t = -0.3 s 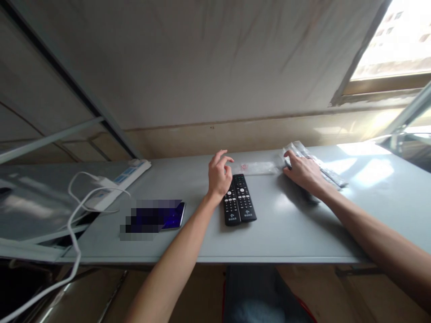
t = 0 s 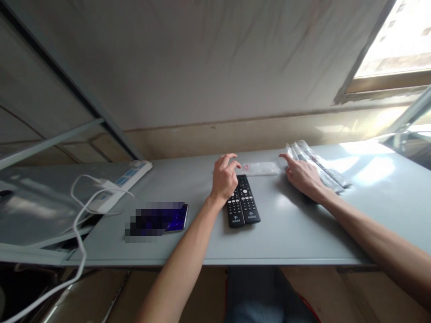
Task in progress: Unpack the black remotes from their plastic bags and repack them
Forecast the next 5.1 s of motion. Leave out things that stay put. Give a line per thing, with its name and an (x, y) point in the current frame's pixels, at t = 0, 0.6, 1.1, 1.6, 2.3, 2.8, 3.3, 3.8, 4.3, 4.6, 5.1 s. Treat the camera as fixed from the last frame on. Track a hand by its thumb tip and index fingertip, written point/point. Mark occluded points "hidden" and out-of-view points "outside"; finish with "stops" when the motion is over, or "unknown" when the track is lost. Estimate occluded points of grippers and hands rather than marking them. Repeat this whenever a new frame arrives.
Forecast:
black remote control: (303, 186) (278, 184) (271, 183) (271, 177) (255, 159) (263, 150) (265, 156) (262, 148) (256, 135) (225, 147) (207, 153)
clear plastic bag: (296, 175) (273, 165) (262, 168) (260, 164) (243, 158) (254, 152) (256, 157) (255, 152) (263, 114) (291, 83) (255, 160)
left hand: (229, 171)/(240, 170) (241, 175)/(245, 183) (258, 180)/(253, 186) (262, 173)/(257, 180) (237, 156)/(238, 161) (230, 150)/(231, 149) (235, 155)/(232, 154) (237, 156)/(233, 156) (250, 161)/(251, 164) (231, 149)/(230, 159) (210, 151)/(213, 159)
right hand: (290, 169)/(282, 155) (275, 174)/(270, 164) (268, 179)/(265, 169) (268, 181)/(263, 169) (275, 163)/(274, 151) (284, 151)/(282, 159) (288, 150)/(283, 156) (287, 138)/(285, 148) (262, 72)/(264, 89) (347, 60)/(331, 71) (278, 145)/(280, 148)

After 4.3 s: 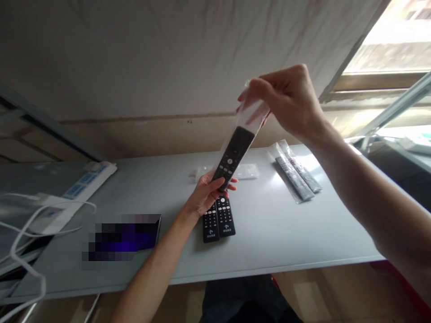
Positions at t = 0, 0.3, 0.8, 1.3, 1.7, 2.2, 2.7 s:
black remote control: (230, 161) (198, 162) (178, 166) (197, 169) (191, 167) (245, 187) (245, 205)
clear plastic bag: (239, 136) (277, 87) (234, 167) (231, 171) stops
left hand: (227, 179)/(229, 175) (206, 162)/(207, 169) (182, 159)/(187, 167) (201, 162)/(204, 167) (190, 159)/(198, 167) (233, 184)/(227, 202) (228, 182)/(223, 199)
right hand: (240, 78)/(243, 99) (339, 67)/(321, 77) (258, 153)/(261, 153) (254, 166)/(254, 159) (253, 169)/(250, 166) (242, 173)/(250, 185) (232, 192)/(252, 204)

